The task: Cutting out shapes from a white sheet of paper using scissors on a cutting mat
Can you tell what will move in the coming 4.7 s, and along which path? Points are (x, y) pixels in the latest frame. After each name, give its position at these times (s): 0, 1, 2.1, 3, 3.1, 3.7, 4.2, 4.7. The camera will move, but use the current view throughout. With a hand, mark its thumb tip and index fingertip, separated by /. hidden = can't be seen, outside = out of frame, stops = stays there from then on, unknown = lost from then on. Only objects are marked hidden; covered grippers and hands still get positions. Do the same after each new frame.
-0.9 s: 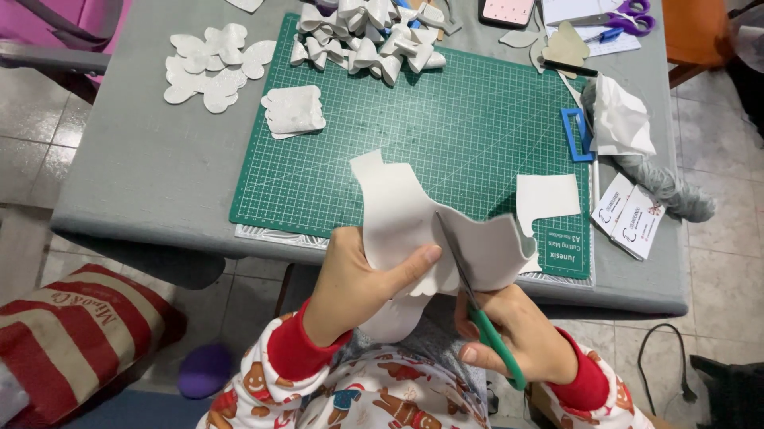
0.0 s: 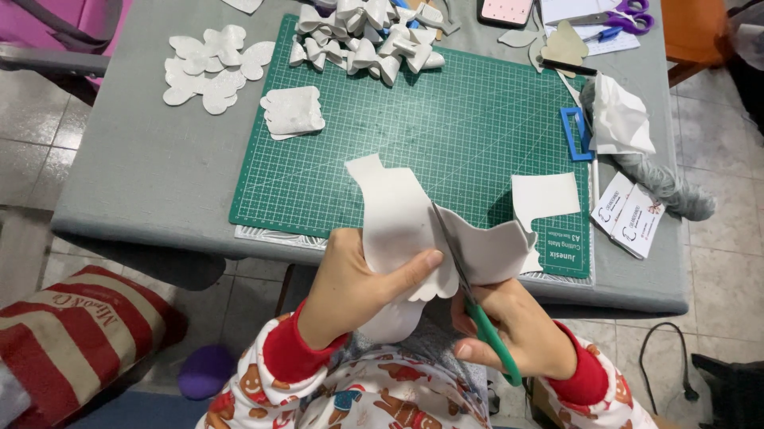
green-handled scissors: (469, 300) (471, 288) (440, 329) (444, 324) (443, 325) (448, 319) (453, 320) (466, 329)
large white sheet: (420, 242) (428, 230) (429, 262) (424, 265) (424, 268) (426, 267) (430, 274) (433, 274)
left hand: (437, 260)/(423, 271) (400, 263)/(418, 247) (425, 287)/(415, 285) (417, 286)/(413, 273) (415, 285)/(411, 272) (419, 290)/(415, 273) (418, 292)/(410, 285) (416, 299)/(360, 307)
right hand: (457, 350)/(469, 336) (448, 329)/(458, 326) (416, 360)/(427, 281) (421, 372)/(429, 352) (423, 374)/(432, 353) (433, 375)/(424, 336) (441, 383)/(447, 357) (455, 387)/(462, 358)

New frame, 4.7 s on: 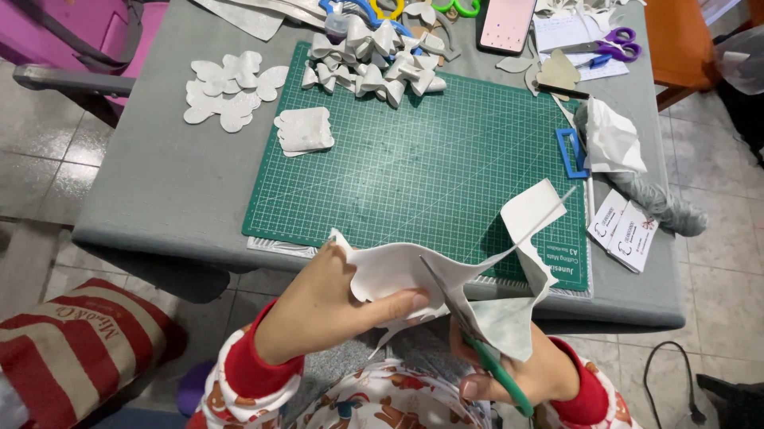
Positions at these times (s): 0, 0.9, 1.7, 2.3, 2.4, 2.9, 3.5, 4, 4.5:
green-handled scissors: (470, 332) (476, 330) (442, 322) (411, 317) (407, 317) (410, 315) (413, 318) (434, 325) (457, 325)
left hand: (423, 302)/(369, 311) (416, 304)/(397, 305) (410, 289)/(403, 293) (396, 285)/(396, 267) (392, 286)/(394, 300) (397, 283)/(406, 285) (391, 278)/(407, 290) (395, 285)/(413, 287) (398, 294)/(403, 303)
right hand: (461, 387)/(467, 362) (476, 387)/(499, 357) (443, 380)/(438, 360) (410, 369)/(369, 317) (407, 369)/(366, 325) (408, 369)/(381, 341) (411, 360)/(397, 352) (426, 372)/(438, 360) (456, 381)/(477, 356)

